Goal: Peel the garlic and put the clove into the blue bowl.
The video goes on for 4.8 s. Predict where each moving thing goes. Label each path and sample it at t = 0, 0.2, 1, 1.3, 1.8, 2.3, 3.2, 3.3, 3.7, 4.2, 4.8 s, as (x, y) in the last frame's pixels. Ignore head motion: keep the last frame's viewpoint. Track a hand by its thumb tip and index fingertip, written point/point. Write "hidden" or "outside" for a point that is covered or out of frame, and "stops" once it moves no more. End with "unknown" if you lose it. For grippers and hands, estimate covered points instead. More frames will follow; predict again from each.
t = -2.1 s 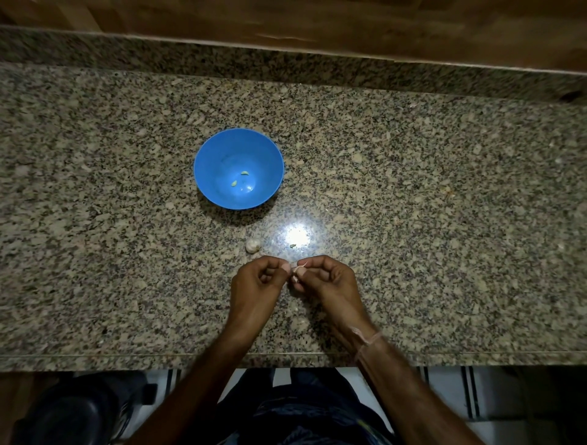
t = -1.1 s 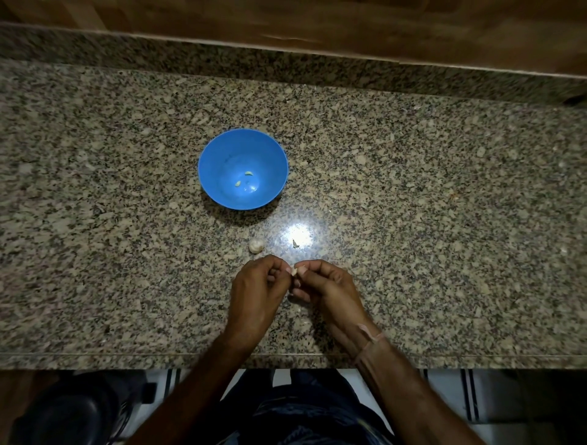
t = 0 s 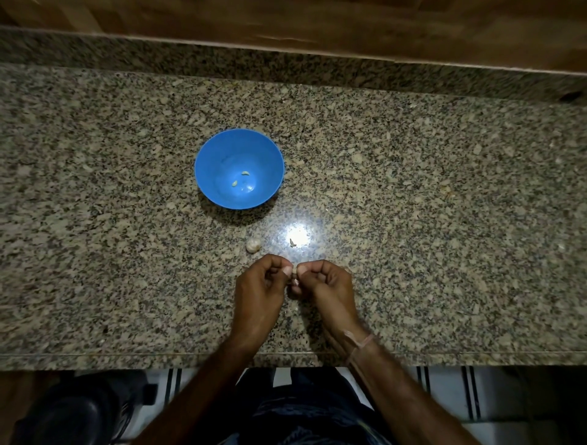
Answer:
left hand: (286, 267)/(291, 267) (288, 268)/(292, 269) (296, 266)/(295, 276) (294, 271)/(293, 276) (292, 270)/(296, 271) (291, 269)/(296, 278) (292, 268)/(293, 285) (292, 269)/(293, 287) (284, 263)/(284, 282) (287, 264)/(291, 287) (285, 271)/(284, 285)
right hand: (299, 269)/(298, 273) (299, 270)/(297, 271) (302, 272)/(302, 271) (299, 273)/(298, 269) (302, 268)/(300, 266) (300, 265)/(297, 270) (299, 264)/(304, 284) (301, 263)/(308, 283) (297, 274)/(299, 290) (305, 267)/(307, 284) (292, 285)/(298, 288)

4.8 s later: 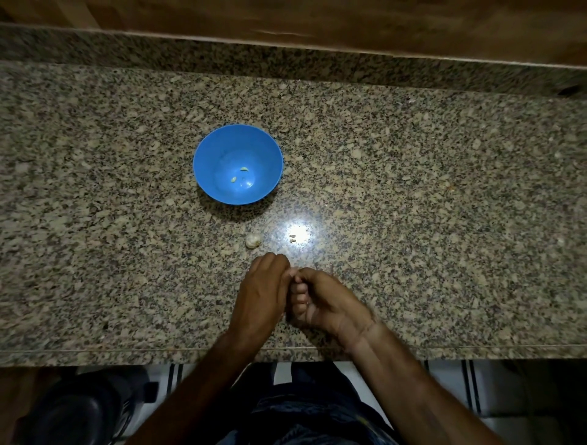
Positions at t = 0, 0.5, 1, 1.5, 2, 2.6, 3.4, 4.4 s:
garlic clove: (293, 273) (286, 271) (283, 273) (283, 270) (282, 269) (289, 269) hidden (249, 273)
left hand: (285, 266)/(284, 280) (276, 261)/(274, 280) (279, 259)/(282, 280) (275, 266)/(284, 268) (275, 264)/(283, 270) (286, 269)/(289, 266) (305, 279)/(300, 271) (274, 285)/(283, 288)
right hand: (292, 280)/(298, 282) (293, 271)/(291, 280) (292, 270)/(293, 284) (295, 268)/(295, 280) (294, 270)/(287, 262) (298, 267)/(294, 270) (328, 280)/(328, 263) (319, 256)/(306, 241)

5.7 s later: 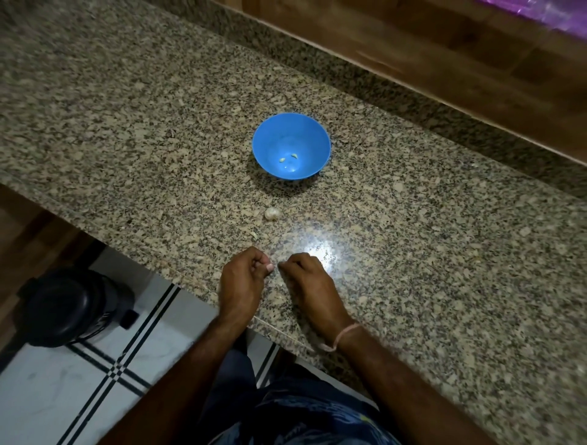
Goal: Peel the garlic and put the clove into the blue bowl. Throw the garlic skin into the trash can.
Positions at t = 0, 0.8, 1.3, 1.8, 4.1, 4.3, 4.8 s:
garlic skin scraps: hidden hidden (189, 280) outside hidden hidden hidden
left hand: (269, 263)/(269, 266) (265, 272)/(264, 274) (174, 284)/(169, 285) outside outside (76, 291)/(84, 269) (243, 253)/(246, 236)
right hand: (288, 276)/(282, 266) (292, 284)/(283, 284) (182, 280)/(177, 288) outside outside (83, 294)/(88, 287) (270, 264)/(277, 254)

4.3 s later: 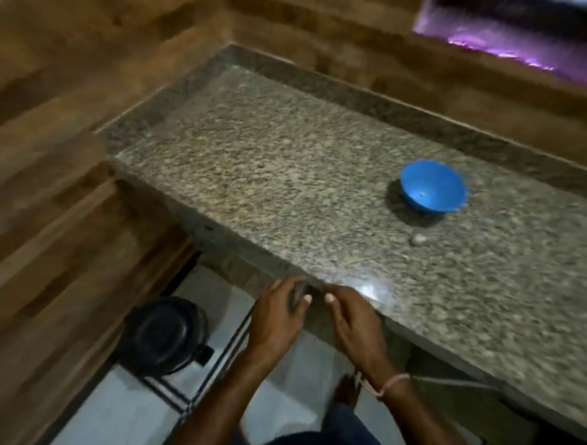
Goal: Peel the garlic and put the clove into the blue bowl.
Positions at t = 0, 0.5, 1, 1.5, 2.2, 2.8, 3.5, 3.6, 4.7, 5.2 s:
garlic bulb: (418, 239) (418, 239) (418, 239) (418, 239) (457, 244) (486, 260) (442, 249) (436, 248) stops
garlic clove: hidden hidden hidden hidden hidden hidden (483, 273) (473, 278) (452, 285) (459, 271)
left hand: (307, 294)/(305, 277) (419, 270)/(416, 256) (416, 237)/(424, 240) (438, 193)/(439, 190) (463, 235)/(466, 238) (499, 257)/(493, 254) (454, 248)/(456, 243) (442, 249)/(451, 243) (440, 283)/(433, 263) (456, 266)/(457, 273)
right hand: (325, 294)/(317, 291) (452, 278)/(444, 273) (435, 265)/(447, 251) (435, 264)/(447, 243) (476, 252)/(477, 240) (496, 259)/(503, 257) (476, 273)/(486, 275) (469, 278)/(479, 281) (453, 285)/(461, 285) (460, 271)/(459, 275)

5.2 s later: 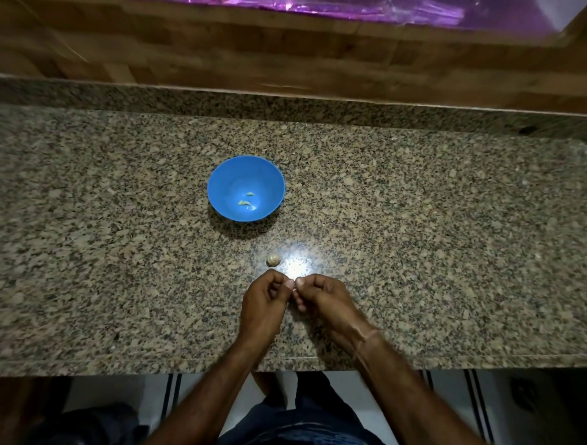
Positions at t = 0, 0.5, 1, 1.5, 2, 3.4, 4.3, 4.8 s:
garlic clove: (294, 285) (299, 279) (300, 281) (303, 272) (300, 277) (308, 279) (304, 274) (300, 277)
left hand: (291, 280)/(292, 289) (294, 274)/(302, 291) (294, 271)/(300, 286) (298, 267)/(305, 281) (295, 274)/(298, 283) (306, 286)/(309, 288) (299, 267)/(303, 270) (298, 274)/(300, 286)
right hand: (296, 283)/(295, 290) (302, 273)/(308, 293) (305, 269)/(305, 290) (303, 268)/(303, 285) (303, 276)/(302, 276) (310, 269)/(305, 277) (308, 272)/(307, 275) (308, 277)/(307, 283)

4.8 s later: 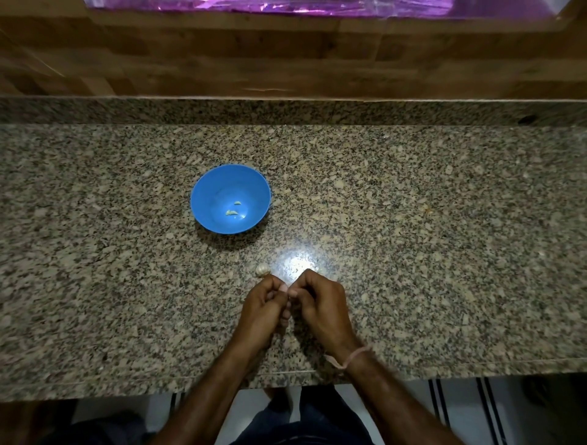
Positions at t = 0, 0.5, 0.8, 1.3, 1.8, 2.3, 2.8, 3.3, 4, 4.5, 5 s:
garlic clove: (288, 290) (289, 292) (287, 287) (290, 286) (290, 289) (289, 284) (289, 286) (288, 286) (287, 283) (288, 284) (293, 279)
left hand: (285, 287)/(288, 299) (285, 290)/(286, 304) (278, 281)/(277, 294) (283, 282)/(282, 293) (282, 290)/(287, 294) (284, 284)/(287, 284) (280, 285)/(285, 279) (273, 286)/(279, 280) (279, 286)/(278, 281) (279, 284)/(284, 278) (289, 279)/(291, 279)
right hand: (296, 290)/(295, 296) (297, 290)/(297, 298) (287, 281)/(291, 296) (288, 283)/(293, 295) (293, 278)/(289, 296) (293, 275)/(289, 290) (293, 278)/(289, 289) (298, 279)/(298, 272) (291, 279)/(289, 285) (293, 275)/(289, 290) (294, 270)/(296, 289)

